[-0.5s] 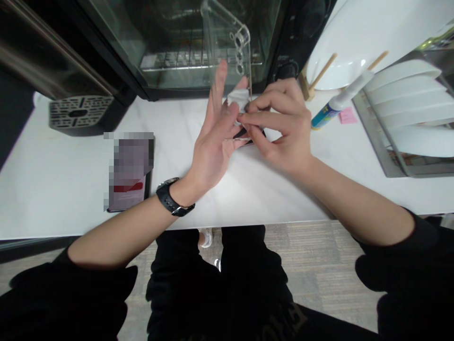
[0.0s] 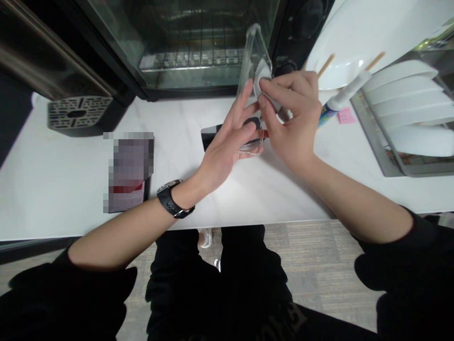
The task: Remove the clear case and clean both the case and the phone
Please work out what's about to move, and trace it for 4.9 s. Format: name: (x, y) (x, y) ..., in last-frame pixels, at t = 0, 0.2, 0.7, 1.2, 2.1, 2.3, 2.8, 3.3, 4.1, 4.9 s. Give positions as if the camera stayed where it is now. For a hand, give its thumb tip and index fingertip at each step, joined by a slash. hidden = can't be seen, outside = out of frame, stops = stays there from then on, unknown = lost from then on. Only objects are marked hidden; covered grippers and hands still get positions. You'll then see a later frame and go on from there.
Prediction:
clear phone case: (253, 89) (253, 88) (248, 99) (250, 102) (254, 108) (249, 104) (225, 91) (249, 104) (232, 88) (265, 121)
white cleaning wipe: (263, 78) (265, 71) (242, 89) (226, 111) (265, 75) (249, 89) (234, 114) (260, 82) (235, 103) (292, 70)
left hand: (260, 121)/(247, 82) (260, 123)/(250, 80) (245, 105)/(261, 101) unknown
right hand: (266, 98)/(251, 85) (269, 98)/(252, 76) (254, 119)/(232, 111) (242, 129)/(222, 128) (273, 100)/(252, 69) (259, 113)/(234, 95) (245, 129)/(227, 124) (260, 108)/(249, 73) (246, 126)/(225, 110) (292, 74)/(279, 67)

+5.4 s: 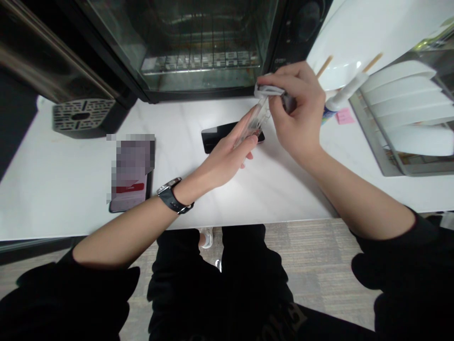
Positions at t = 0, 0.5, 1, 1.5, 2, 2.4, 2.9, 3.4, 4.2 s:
clear phone case: (256, 121) (254, 115) (264, 101) (258, 124) (254, 117) (250, 112) (251, 129) (253, 115) (251, 128)
white cleaning wipe: (270, 92) (238, 131) (241, 136) (273, 87) (235, 137) (240, 121) (255, 103) (233, 137) (257, 101)
left hand: (256, 140)/(255, 105) (251, 143)/(257, 137) (265, 160)/(276, 126) (255, 165)/(274, 102) unknown
right hand: (274, 88)/(259, 78) (252, 135)/(228, 132) (259, 142)/(230, 140) (283, 95)/(262, 77) (248, 142)/(224, 145) (254, 127)/(229, 122) (265, 112)/(242, 102) (252, 141)/(223, 144) (267, 109)/(244, 93)

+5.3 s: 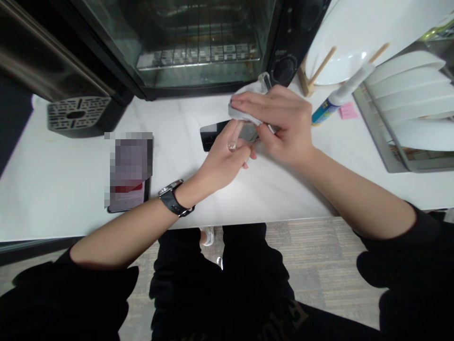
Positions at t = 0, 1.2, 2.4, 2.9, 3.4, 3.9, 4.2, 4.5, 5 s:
white cleaning wipe: (243, 108) (231, 133) (252, 108) (235, 129) (263, 89) (231, 141) (237, 126) (260, 89) (238, 120)
right hand: (262, 121)/(231, 107) (255, 138)/(220, 135) (265, 119)/(236, 99) (259, 132)/(223, 123) (278, 104)/(251, 68) (255, 138)/(218, 135) (263, 129)/(225, 119) (276, 105)/(250, 71) (263, 131)/(224, 111)

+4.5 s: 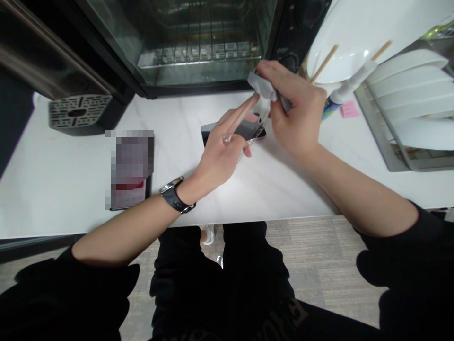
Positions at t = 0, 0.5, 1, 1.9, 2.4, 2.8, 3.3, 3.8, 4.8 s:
clear phone case: (253, 117) (249, 115) (251, 113) (250, 113) (254, 104) (252, 117) (250, 111) (254, 110) (253, 105)
white cleaning wipe: (262, 87) (240, 118) (240, 122) (240, 119) (237, 127) (264, 87) (235, 125) (244, 113) (231, 138)
left hand: (241, 146)/(261, 100) (241, 142)/(248, 140) (242, 142)/(248, 145) (242, 142)/(247, 144) (245, 136)/(244, 147) (243, 146)/(263, 99) (246, 137)/(245, 144) (243, 141)/(251, 137) (255, 132)/(246, 142)
right hand: (278, 103)/(253, 69) (265, 129)/(226, 109) (265, 127)/(227, 111) (264, 128)/(226, 109) (264, 125)/(225, 115) (280, 106)/(255, 66) (261, 132)/(223, 116) (269, 121)/(233, 102) (255, 136)/(218, 127)

